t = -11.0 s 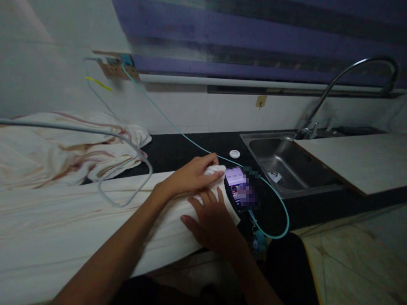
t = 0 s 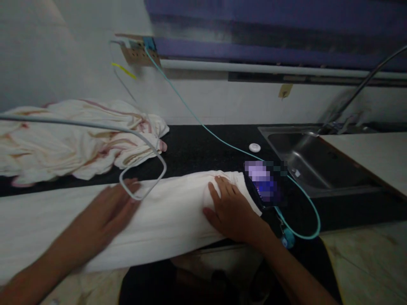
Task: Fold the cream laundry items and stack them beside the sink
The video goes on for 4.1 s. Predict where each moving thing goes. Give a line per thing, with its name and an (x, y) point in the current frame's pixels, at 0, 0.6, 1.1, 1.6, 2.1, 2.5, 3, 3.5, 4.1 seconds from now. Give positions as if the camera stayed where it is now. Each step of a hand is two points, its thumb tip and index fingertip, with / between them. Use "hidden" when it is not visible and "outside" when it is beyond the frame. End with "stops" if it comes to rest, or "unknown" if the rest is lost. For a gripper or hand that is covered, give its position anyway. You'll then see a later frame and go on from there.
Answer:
plain cream garment: (143, 227) (143, 212) (145, 211) (137, 216) (137, 216) (140, 212) stops
right hand: (204, 211)/(210, 185) (206, 207)/(212, 194) (206, 208)/(210, 191) (206, 208)/(211, 191) (207, 207)/(210, 190) (214, 201)/(207, 195) (234, 213)/(226, 217) (229, 216)/(224, 219) (254, 220)/(260, 210)

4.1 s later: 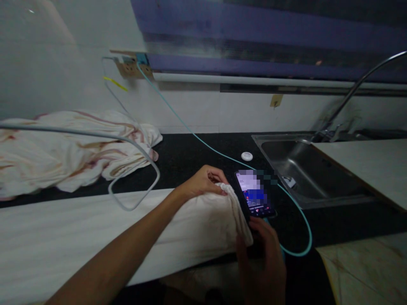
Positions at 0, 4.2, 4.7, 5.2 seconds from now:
plain cream garment: (114, 230) (117, 243) (114, 243) (119, 242)
right hand: (240, 237)/(248, 224) (198, 227)/(195, 204) (199, 226)/(195, 205) (266, 274)/(250, 261)

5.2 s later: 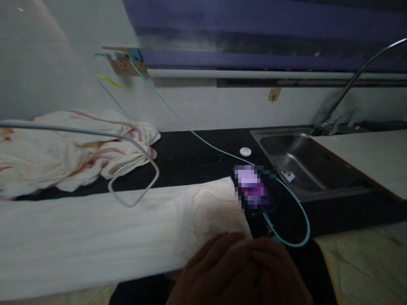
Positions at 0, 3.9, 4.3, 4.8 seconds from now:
plain cream garment: (118, 239) (84, 245) stops
left hand: (248, 286)/(270, 260) (141, 273)/(146, 237) (197, 239)/(190, 207) (194, 251)/(194, 211)
right hand: (264, 266)/(249, 254) (157, 217)/(157, 198) (212, 200)/(204, 190) (202, 203)/(201, 189)

